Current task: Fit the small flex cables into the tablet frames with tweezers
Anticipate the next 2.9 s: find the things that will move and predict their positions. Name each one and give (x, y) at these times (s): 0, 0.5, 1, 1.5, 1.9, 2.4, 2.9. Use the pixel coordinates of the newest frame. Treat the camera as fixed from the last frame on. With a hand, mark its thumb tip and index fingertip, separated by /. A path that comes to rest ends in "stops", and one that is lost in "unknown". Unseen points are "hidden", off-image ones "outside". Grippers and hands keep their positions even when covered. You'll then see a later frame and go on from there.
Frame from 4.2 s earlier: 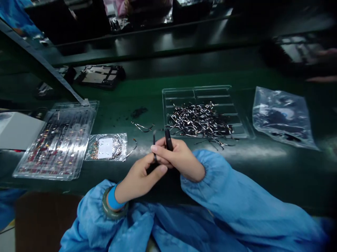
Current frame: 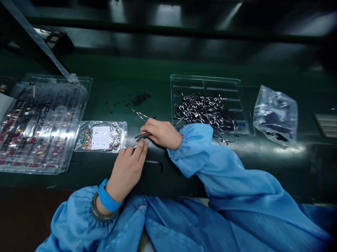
black tweezers: (143, 135) (146, 144) (146, 131) (170, 136) (181, 144) (200, 151) (236, 144)
hooked black flex cable: (155, 163) (154, 164) (154, 165) (155, 159) (157, 199) (152, 214) (178, 112)
small bunch of thin flex cables: (144, 116) (144, 116) (139, 120) (151, 140) (147, 164) (144, 189) hidden
left hand: (138, 156)/(146, 143) (137, 156)/(146, 144) (140, 154)/(152, 145) (148, 151)/(147, 138) (146, 185)/(148, 168) (139, 198)/(147, 195) (193, 121)/(190, 119)
right hand: (144, 133)/(141, 132) (148, 137)/(140, 135) (153, 129)/(143, 123) (172, 137)/(159, 130) (183, 147)/(171, 141) (202, 153)/(190, 145) (232, 143)/(229, 138)

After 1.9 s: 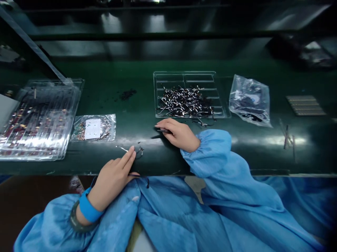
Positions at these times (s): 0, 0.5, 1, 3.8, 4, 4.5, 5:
black tweezers: (163, 130) (180, 134) (213, 128) hidden (219, 66) (199, 108) (210, 87)
hooked black flex cable: (143, 178) (139, 191) (152, 99) (135, 88) (136, 88) (142, 96) (141, 92)
small bunch of thin flex cables: (135, 150) (131, 170) hidden hidden hidden hidden hidden
left hand: (134, 168)/(135, 154) (127, 178)/(134, 175) (164, 105)/(164, 104) (148, 88)/(150, 99) (150, 87)/(150, 98) (153, 91)/(153, 101) (157, 95)/(153, 99)
right hand: (165, 132)/(154, 128) (181, 136)/(171, 130) (210, 127)/(208, 123) unknown

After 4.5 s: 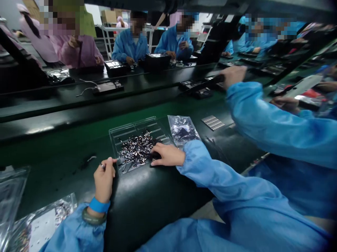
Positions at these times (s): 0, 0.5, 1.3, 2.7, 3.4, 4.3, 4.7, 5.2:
black tweezers: (155, 154) (156, 135) (162, 124) (170, 132) hidden hidden hidden (82, 121)
clear tray of black flex cables: (139, 144) (139, 144) (137, 143) (136, 144) (145, 144) (109, 188) (78, 149) (37, 142)
hooked black flex cable: (102, 165) (101, 160) hidden hidden (90, 168) outside outside outside
right hand: (151, 160)/(151, 151) (155, 138)/(153, 135) (158, 129)/(159, 129) (161, 133)/(157, 129) (170, 137)/(164, 127) (154, 149)/(146, 137) (121, 131)/(120, 126) (76, 123)/(81, 123)

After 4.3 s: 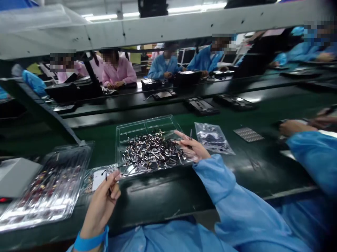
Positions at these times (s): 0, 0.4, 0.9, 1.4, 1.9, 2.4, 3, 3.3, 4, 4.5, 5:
black tweezers: hidden hidden (124, 118) (135, 122) (125, 159) (128, 168) (137, 166) (146, 153) (151, 153) (152, 151) (184, 145)
clear tray of black flex cables: (153, 146) (131, 128) (100, 126) (85, 127) stops
hooked black flex cable: (106, 174) (64, 209) (46, 217) (70, 187) (91, 178) (25, 187) (42, 171) (102, 155) (114, 158) stops
left hand: (116, 176)/(119, 172) (77, 208)/(84, 200) (62, 206)/(70, 205) (81, 183)/(87, 183) (99, 178)/(105, 176) (46, 181)/(45, 182) (65, 170)/(67, 174) (115, 162)/(116, 166) (123, 161)/(122, 163) stops
right hand: (180, 141)/(174, 132) (154, 127)/(153, 123) (121, 119)/(123, 120) (132, 127)/(133, 129) (119, 166)/(118, 167) (122, 173)/(121, 175) (130, 169)/(129, 169) (138, 154)/(134, 160) (146, 145)/(141, 155) (149, 141)/(143, 152) (181, 139)/(175, 144)

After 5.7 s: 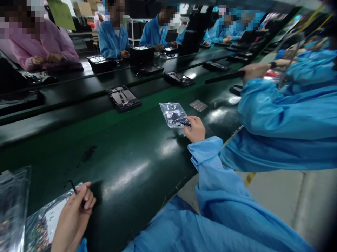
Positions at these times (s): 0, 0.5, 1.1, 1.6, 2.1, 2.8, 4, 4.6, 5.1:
black tweezers: (185, 123) (163, 132) (178, 135) (170, 135) (165, 136) (163, 137) (144, 144) stops
hooked black flex cable: (73, 186) (91, 176) (126, 149) (145, 135) (138, 133) (127, 129) (122, 147) (125, 150) (125, 150)
clear plastic bag of black parts: (174, 115) (158, 122) (149, 126) stops
left hand: (89, 185)/(90, 185) (105, 178)/(106, 178) (150, 143)/(148, 134) (148, 136)/(150, 136) (135, 128)/(141, 130) (137, 129)/(140, 133) (135, 154)/(136, 158) stops
right hand: (186, 125)/(184, 120) (163, 132)/(157, 132) (171, 132)/(163, 134) (158, 137)/(159, 137) (155, 137)/(156, 137) (154, 138)/(154, 137) (137, 141)/(137, 144) stops

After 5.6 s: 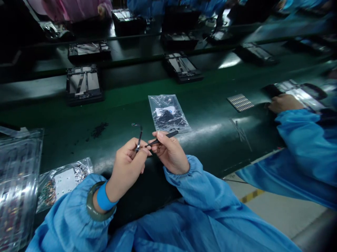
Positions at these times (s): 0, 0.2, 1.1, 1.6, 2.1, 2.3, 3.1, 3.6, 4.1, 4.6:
black tweezers: (163, 138) (162, 138) (168, 131) (170, 128) (218, 125) (194, 135) (157, 142) (126, 176) (133, 176) (154, 158)
hooked black flex cable: (140, 137) (140, 136) hidden hidden hidden (66, 191) (89, 168) (108, 174) hidden hidden
black tablet frame with silver panel: (84, 84) (84, 84) (84, 84) (54, 76) (126, 175) (140, 192) stops
left hand: (149, 147)/(148, 151) (150, 149)/(149, 150) (73, 108)/(87, 109) (39, 67)/(43, 69) (72, 171)/(60, 192) (87, 192)/(83, 188) (95, 178)/(111, 172) (113, 182)/(111, 178) (102, 181)/(103, 186) (66, 197)/(72, 186)
right hand: (157, 133)/(152, 134) (158, 133)/(152, 133) (161, 126)/(158, 127) (163, 123)/(160, 124) (212, 113)/(209, 116) (177, 130)/(177, 129) (143, 143)/(138, 151) (111, 176)/(112, 179) (118, 177)/(121, 182) (148, 155)/(141, 152)

